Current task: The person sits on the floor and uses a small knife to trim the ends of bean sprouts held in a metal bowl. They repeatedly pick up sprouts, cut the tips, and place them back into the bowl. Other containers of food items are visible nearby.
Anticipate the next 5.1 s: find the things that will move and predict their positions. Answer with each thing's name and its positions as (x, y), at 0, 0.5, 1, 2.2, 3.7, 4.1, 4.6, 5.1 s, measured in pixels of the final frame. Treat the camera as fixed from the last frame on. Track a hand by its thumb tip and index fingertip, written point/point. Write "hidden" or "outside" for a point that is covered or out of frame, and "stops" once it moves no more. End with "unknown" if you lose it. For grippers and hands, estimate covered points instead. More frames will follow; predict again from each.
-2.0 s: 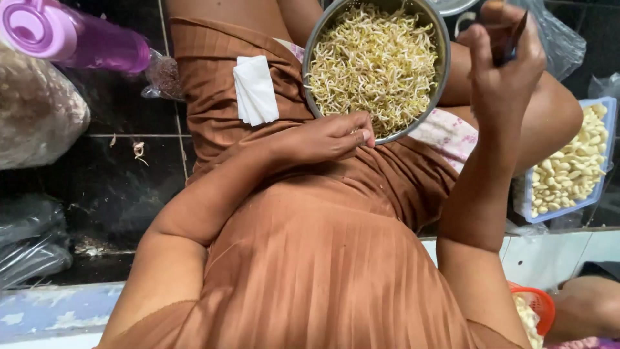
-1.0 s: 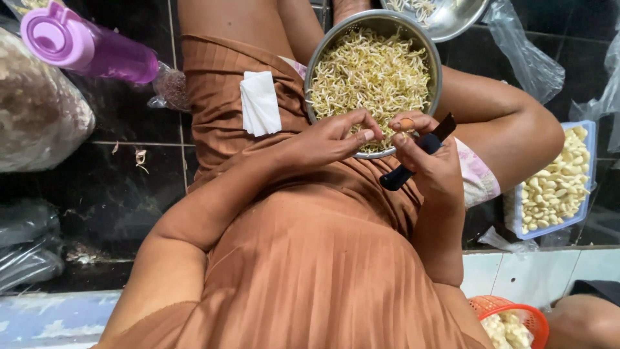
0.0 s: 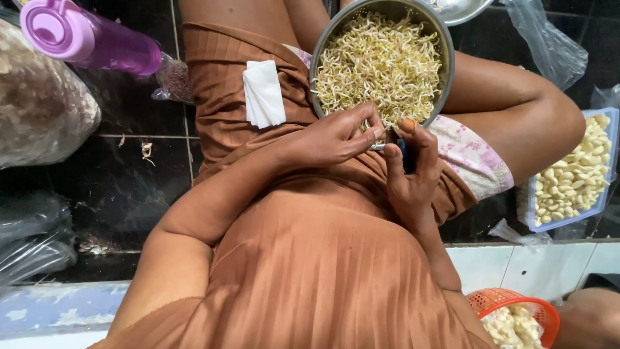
small knife with dark blue handle: (405, 148) (403, 144) (422, 127) hidden (431, 61) (407, 56) (404, 58) (426, 68)
left hand: (378, 137)/(378, 141) (381, 136)/(381, 138) (377, 140)/(378, 140) (356, 160)/(366, 172) stops
right hand: (390, 146)/(407, 122) (392, 143)/(406, 124) (441, 113)/(426, 95) (355, 35)/(364, 19) (405, 58)/(406, 51) (379, 53)/(380, 45) (371, 49)/(381, 52) (396, 65)/(397, 55)

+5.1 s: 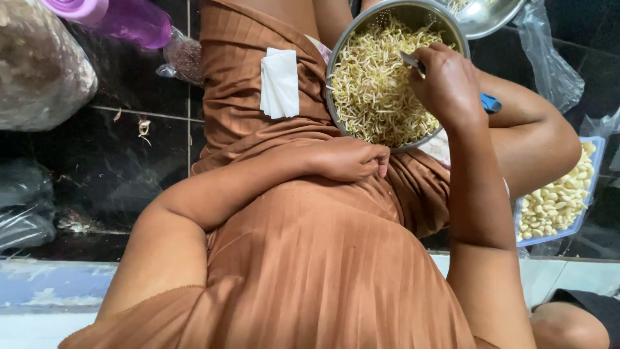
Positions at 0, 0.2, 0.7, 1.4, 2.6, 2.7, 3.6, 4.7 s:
small knife with dark blue handle: (444, 80) (414, 66) (462, 83) (434, 160) (412, 155) (412, 155) (433, 165) (434, 162)
pale bean sprout: hidden hidden (413, 83) (397, 141) (391, 150) (391, 150) (393, 147) (385, 148)
left hand: (372, 164)/(378, 176) (373, 165)/(378, 177) (372, 164)/(380, 175) (394, 141)/(399, 143) (396, 147)/(396, 145) (395, 147)/(397, 144) (391, 144)/(393, 145) (397, 145)/(397, 146)
right hand: (414, 72)/(416, 63) (386, 54)/(394, 57) (416, 79)/(415, 69) (407, 139)/(416, 128) (415, 156)/(415, 135) (415, 155)/(415, 136) (388, 150)/(398, 138) (389, 151)/(403, 139)

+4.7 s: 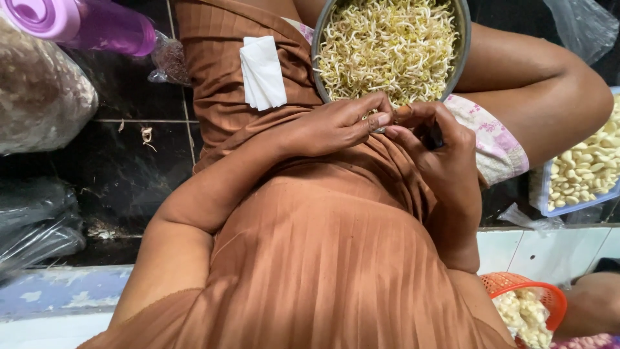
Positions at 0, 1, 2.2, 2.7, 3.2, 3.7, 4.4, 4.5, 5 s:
small knife with dark blue handle: (433, 133) (401, 130) (426, 138) (396, 93) (408, 92) (441, 128) (431, 129) (428, 142) (403, 131)
left hand: (388, 120)/(390, 120) (391, 121)/(387, 122) (378, 131)/(379, 134) (369, 150)/(367, 160) (368, 145)/(368, 151) (383, 103)/(388, 111) (385, 109)/(385, 110) stops
right hand: (384, 127)/(398, 112) (412, 130)/(397, 106) (379, 134)/(389, 124) (379, 89)/(380, 79) (394, 90)/(393, 80) (402, 119)/(411, 98) (443, 112)/(416, 74) (464, 136)/(420, 91) (403, 129)/(403, 105)

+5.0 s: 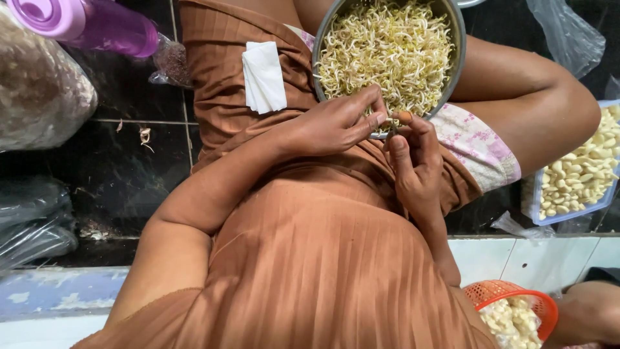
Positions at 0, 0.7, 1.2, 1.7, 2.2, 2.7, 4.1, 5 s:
small knife with dark blue handle: (399, 139) (424, 116) (419, 132) (373, 19) (364, 37) (426, 122) (392, 125) (401, 147)
pale bean sprout: (387, 119) (375, 116) (372, 120) (366, 137) (359, 134) hidden hidden hidden
pale bean sprout: hidden hidden hidden hidden hidden (388, 101) (381, 119) (374, 124)
left hand: (385, 115)/(383, 119) (376, 112)/(374, 114) (377, 118)/(372, 122) (367, 139)/(376, 149) (355, 139)/(366, 148) (364, 108)/(383, 111) (376, 118)/(380, 117) (375, 113)/(389, 109)
right hand: (399, 137)/(399, 113) (439, 97)/(420, 78) (377, 125)/(387, 118) (355, 16)/(351, 12) (334, 31)/outside (396, 111)/(402, 98) (392, 134)/(396, 109) (363, 138)/(372, 124)

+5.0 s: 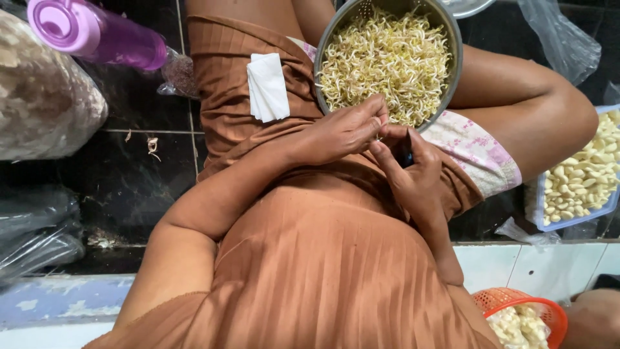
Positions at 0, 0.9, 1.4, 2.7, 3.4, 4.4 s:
small knife with dark blue handle: (405, 153) (430, 135) (414, 153) (423, 145) (528, 10) (407, 97)
pale bean sprout: (378, 131) (391, 125) (380, 124) (377, 125) hidden hidden
left hand: (379, 120)/(392, 117) (386, 122)/(385, 123) (381, 124)/(381, 124) (382, 125)/(385, 121) (370, 125)/(374, 134) (359, 151)/(357, 158)
right hand: (367, 145)/(376, 131) (397, 128)/(408, 127) (436, 148)/(400, 109) (404, 123)/(400, 104) outside/(506, 14) (393, 94)/(395, 84)

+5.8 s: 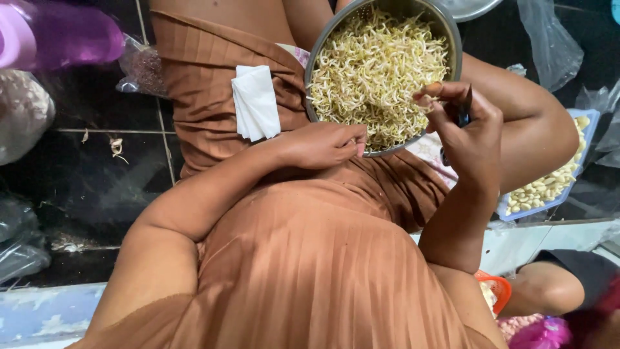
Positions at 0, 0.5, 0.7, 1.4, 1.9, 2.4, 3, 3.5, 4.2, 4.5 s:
small knife with dark blue handle: (461, 116) (423, 130) (422, 128) (414, 128) (399, 125) (398, 127) (415, 159) (439, 195) (417, 199) (409, 179)
pale bean sprout: (419, 103) (388, 120) (389, 114) (392, 111) (389, 115) (392, 117) (389, 139) (391, 177) hidden hidden
left hand: (356, 147)/(357, 154) (372, 115)/(394, 115) (371, 110)/(389, 112) (388, 109)/(408, 84) (387, 114)/(399, 109) (390, 123)/(402, 115) (393, 136)/(387, 142) (387, 166)/(382, 178) (368, 156)/(378, 157) (371, 162)/(380, 162)
right hand: (428, 100)/(427, 94) (394, 119)/(399, 112) (389, 112)/(394, 103) (393, 115)/(395, 104) (403, 127)/(397, 97) (410, 120)/(395, 101) (432, 135)/(409, 109) (393, 183)/(403, 174) (380, 185)/(382, 173) (374, 172)/(380, 165)

